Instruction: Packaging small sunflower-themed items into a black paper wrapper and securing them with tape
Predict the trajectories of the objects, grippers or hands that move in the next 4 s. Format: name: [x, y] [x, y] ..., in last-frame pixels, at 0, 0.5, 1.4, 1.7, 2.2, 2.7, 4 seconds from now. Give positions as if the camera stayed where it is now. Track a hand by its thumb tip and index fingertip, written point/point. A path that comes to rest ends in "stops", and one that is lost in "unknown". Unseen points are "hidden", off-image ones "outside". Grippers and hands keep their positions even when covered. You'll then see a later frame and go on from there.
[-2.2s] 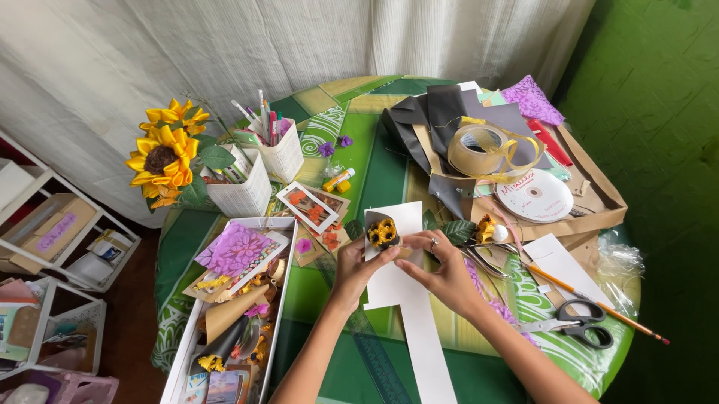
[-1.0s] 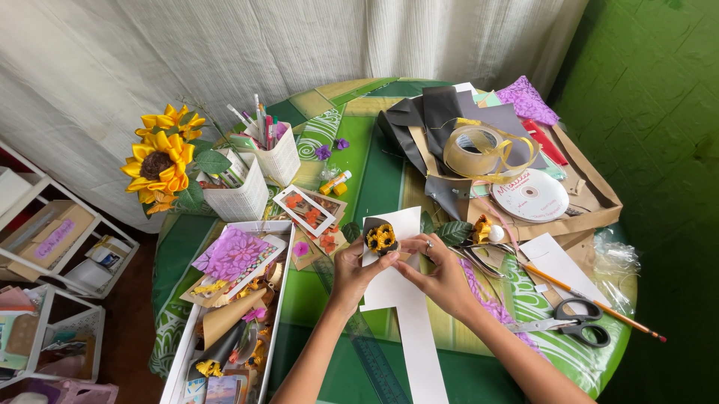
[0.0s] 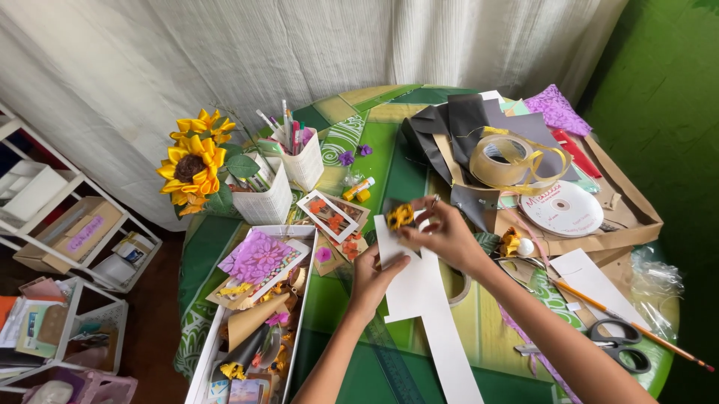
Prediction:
mini sunflower bouquet in brown paper cone: [399, 220] [299, 163] [262, 167] [261, 169] [266, 172] stops
L-shaped white paper sheet: [429, 301] [410, 290] [427, 283] [426, 283] [419, 290] [402, 298] [472, 342]
thin white tape roll: [452, 282] [452, 282] [452, 282] [452, 282] [452, 282] [452, 282] [421, 248]
left hand: [419, 259]/[412, 249] [393, 263]/[383, 268] [375, 265]/[374, 255] [377, 265]/[379, 250] [383, 250]/[371, 233] [372, 252]/[363, 230] [422, 275]/[409, 245]
right hand: [398, 239]/[407, 214] [297, 162]/[306, 164] [267, 174]/[264, 153] [266, 179]/[265, 155] [475, 193]/[468, 160] [516, 252]/[515, 237] [493, 203]/[494, 195]

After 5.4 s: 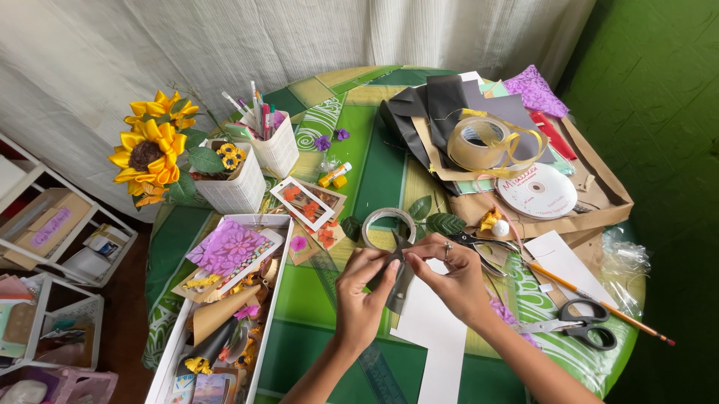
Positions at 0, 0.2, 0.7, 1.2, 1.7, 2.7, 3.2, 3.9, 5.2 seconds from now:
small black paper wrapper: [400, 275] [395, 273] [392, 265] [429, 325] [419, 242] [387, 230] [372, 236] [359, 242] [350, 246]
left hand: [395, 264]/[403, 257] [394, 265]/[403, 258] [376, 252]/[370, 221] [378, 261]/[379, 232] [357, 252]/[361, 226] [388, 254]/[389, 256] [389, 255]/[381, 275] [386, 254]/[386, 260] [369, 246]/[372, 271]
right hand: [407, 258]/[402, 258] [403, 261]/[397, 263] [426, 245]/[420, 244] [420, 258]/[410, 248] [436, 241]/[440, 244] [405, 271]/[416, 258] [400, 263]/[400, 266] [402, 263]/[399, 254] [398, 272]/[394, 266]

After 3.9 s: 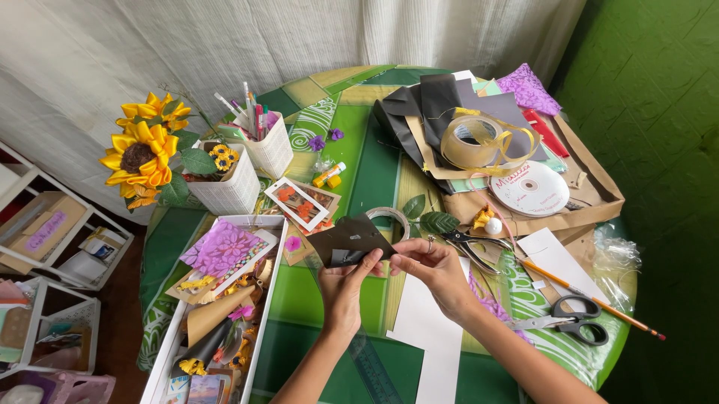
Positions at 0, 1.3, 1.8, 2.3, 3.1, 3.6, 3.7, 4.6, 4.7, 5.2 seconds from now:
small black paper wrapper: [351, 241] [341, 246] [352, 233] [349, 231] [411, 251] [421, 232] [422, 232] [429, 232] stops
left hand: [378, 253]/[378, 259] [362, 246]/[364, 271] [376, 256]/[376, 254] [370, 250]/[373, 255] [400, 275]/[413, 272] [397, 271]/[405, 259] [399, 272]/[409, 260] [404, 271]/[405, 292] [404, 273]/[404, 292] [407, 275]/[411, 288]
right hand: [394, 262]/[391, 253] [389, 271]/[386, 265] [391, 268]/[394, 266] [385, 272]/[381, 268] [410, 248]/[408, 252] [425, 233]/[433, 240] [427, 231]/[435, 239] [434, 224]/[437, 232] stops

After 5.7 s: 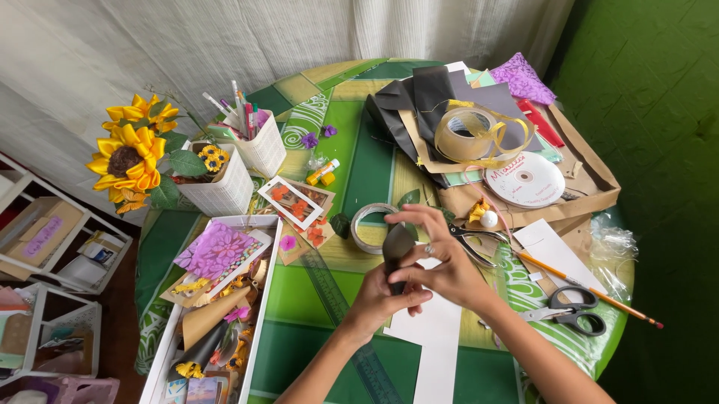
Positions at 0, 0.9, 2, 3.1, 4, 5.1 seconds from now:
small black paper wrapper: [398, 252] [387, 262] [383, 266] [393, 266] [398, 273] [383, 278]
small bunch of mini sunflowers: [479, 210] [479, 210] [395, 278] [398, 285] [398, 292] [398, 281]
left hand: [430, 297]/[418, 286] [419, 275]/[378, 294] [417, 280]/[395, 296] [427, 299]/[426, 292] [425, 302]/[401, 311] [401, 279]/[385, 294]
right hand: [393, 280]/[394, 275] [479, 200]/[478, 176] [401, 281]/[407, 271] [407, 299]/[388, 274] [412, 294]/[394, 274] [406, 283]/[405, 281]

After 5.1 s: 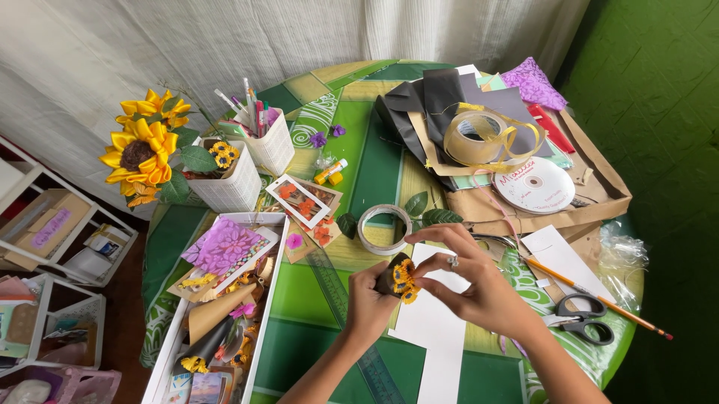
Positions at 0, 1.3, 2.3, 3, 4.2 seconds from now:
small black paper wrapper: [390, 278] [401, 274] [395, 279] [403, 263] [397, 253]
small bunch of mini sunflowers: [406, 282] [403, 292] [399, 299] [407, 277] [395, 231]
left hand: [408, 280]/[392, 294] [435, 296]/[403, 309] [432, 307]/[417, 307] [428, 295]/[429, 296] [401, 261]/[405, 256]
right hand: [415, 284]/[414, 281] [440, 277]/[427, 264] [412, 337]/[397, 277] [395, 301]/[394, 241] [430, 251]/[423, 237]

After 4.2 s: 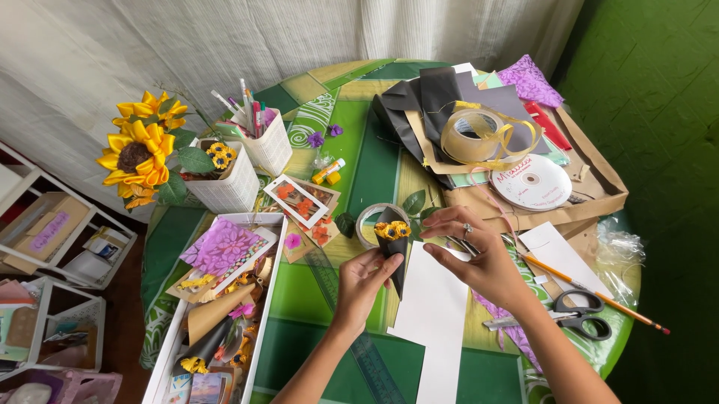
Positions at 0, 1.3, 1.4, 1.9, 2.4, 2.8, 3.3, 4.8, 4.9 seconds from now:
small black paper wrapper: [394, 251] [390, 250] [389, 251] [393, 250] [406, 266] [401, 271] [391, 268] [403, 287] [403, 287]
small bunch of mini sunflowers: [392, 230] [392, 237] [393, 237] [404, 230] [435, 241] [456, 228] [408, 220] stops
left hand: [399, 260]/[403, 255] [400, 262]/[395, 255] [399, 263]/[395, 257] [401, 262]/[397, 252] [409, 266]/[407, 262] [399, 270]/[388, 250] [397, 276]/[379, 257] [399, 268]/[393, 234] [395, 266]/[392, 239]
right hand: [427, 250]/[420, 236] [397, 260]/[403, 254] [398, 259]/[402, 254] [403, 255]/[406, 251] [409, 242]/[402, 234] [426, 226]/[428, 209] [501, 192]/[498, 181] [405, 261]/[395, 252] [406, 260]/[399, 245]

